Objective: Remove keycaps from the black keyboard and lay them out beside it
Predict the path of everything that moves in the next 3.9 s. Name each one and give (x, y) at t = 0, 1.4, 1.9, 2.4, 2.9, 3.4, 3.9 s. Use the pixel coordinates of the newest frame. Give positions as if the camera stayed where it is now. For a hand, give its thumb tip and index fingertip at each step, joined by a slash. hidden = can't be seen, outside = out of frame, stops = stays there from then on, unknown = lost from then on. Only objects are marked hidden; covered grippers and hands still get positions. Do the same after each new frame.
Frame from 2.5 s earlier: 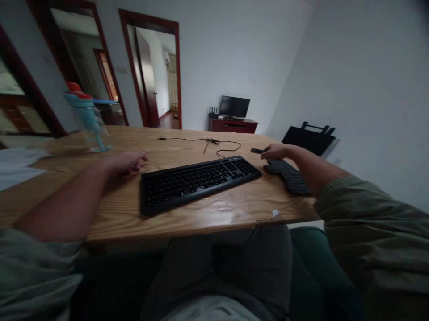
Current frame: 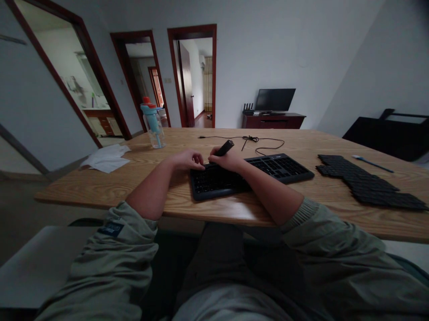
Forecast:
black handheld prying tool: (223, 150) (220, 146) (219, 146) (216, 147) stops
right hand: (210, 158)/(211, 160) (205, 147)/(205, 154) (204, 146)/(204, 155) (200, 145)/(203, 159) (201, 145)/(204, 159) (199, 146)/(203, 159) (202, 155)/(203, 161)

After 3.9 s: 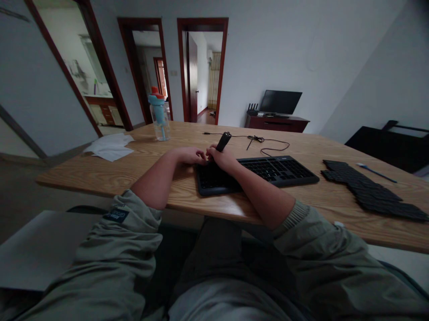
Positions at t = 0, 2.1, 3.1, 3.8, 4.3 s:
black handheld prying tool: (222, 144) (214, 137) (258, 164) (301, 146) (307, 158)
left hand: (205, 166)/(205, 163) (206, 165)/(201, 163) stops
right hand: (208, 150)/(208, 156) (205, 141)/(205, 146) (261, 168)/(249, 164) (300, 158)/(296, 155) (315, 170)/(308, 167)

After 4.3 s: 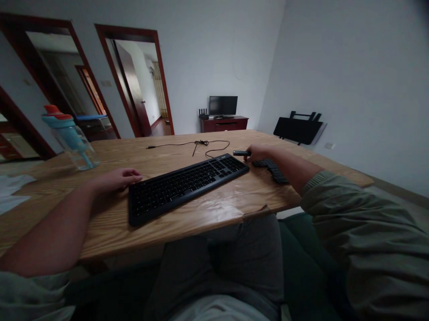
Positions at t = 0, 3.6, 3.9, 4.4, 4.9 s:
black handheld prying tool: (242, 153) (212, 169) (209, 187) (213, 183) (139, 154)
right hand: (249, 162)/(245, 160) (213, 184)/(209, 175) (215, 190)/(204, 185) (219, 185)/(212, 183) (138, 171)/(149, 172)

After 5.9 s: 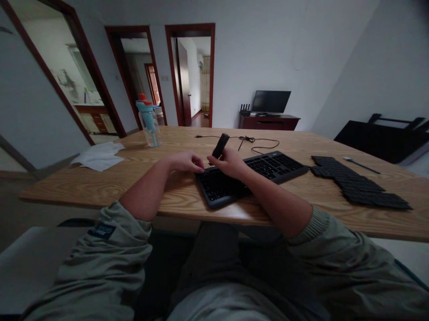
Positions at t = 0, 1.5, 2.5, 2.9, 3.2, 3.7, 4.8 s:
black handheld prying tool: (219, 148) (221, 149) (215, 148) (214, 146) (207, 145) (188, 148) (291, 166)
right hand: (207, 158)/(212, 160) (208, 158)/(212, 163) (205, 160)/(206, 161) (201, 154)/(204, 158) (197, 151)/(198, 159) (187, 157)/(187, 158) (289, 175)/(287, 172)

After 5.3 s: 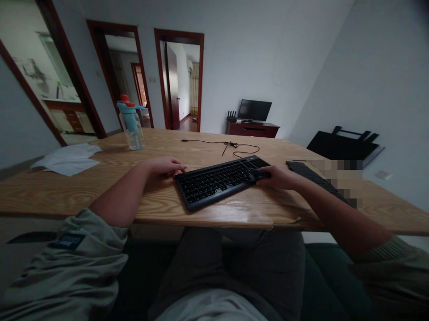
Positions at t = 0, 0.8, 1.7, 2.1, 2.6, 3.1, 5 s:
black handheld prying tool: (261, 174) (233, 168) (276, 158) (276, 170) (275, 170) (278, 170) (283, 165)
small black keycap: hidden hidden (282, 173) (278, 176) (272, 179) (273, 182) hidden
right hand: (258, 183)/(257, 179) (236, 174)/(236, 172) (281, 168)/(278, 165) (281, 178)/(282, 177) (275, 184)/(274, 180) (275, 179)/(274, 180) (283, 174)/(283, 172)

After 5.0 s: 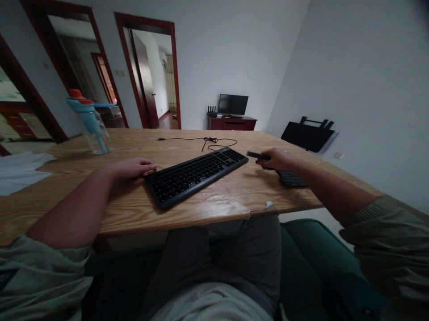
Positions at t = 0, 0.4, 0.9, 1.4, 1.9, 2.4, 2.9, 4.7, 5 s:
black handheld prying tool: (258, 156) (256, 157) (256, 158) (256, 156) (255, 157) (255, 152) (254, 154) (163, 149) (170, 155)
left hand: (158, 171)/(155, 175) (159, 170)/(156, 175) (159, 170)/(156, 175) (159, 170)/(156, 175) (158, 170)/(156, 175) (158, 170)/(155, 175) (160, 171)/(157, 175) (145, 175)/(151, 173) (142, 177)/(143, 174)
right hand: (258, 164)/(259, 163) (258, 164)/(260, 163) (258, 165)/(260, 164) (258, 163)/(261, 162) (258, 164)/(260, 164) (255, 158)/(258, 158) (256, 161)/(258, 161) (143, 160)/(155, 160) (154, 164)/(161, 164)

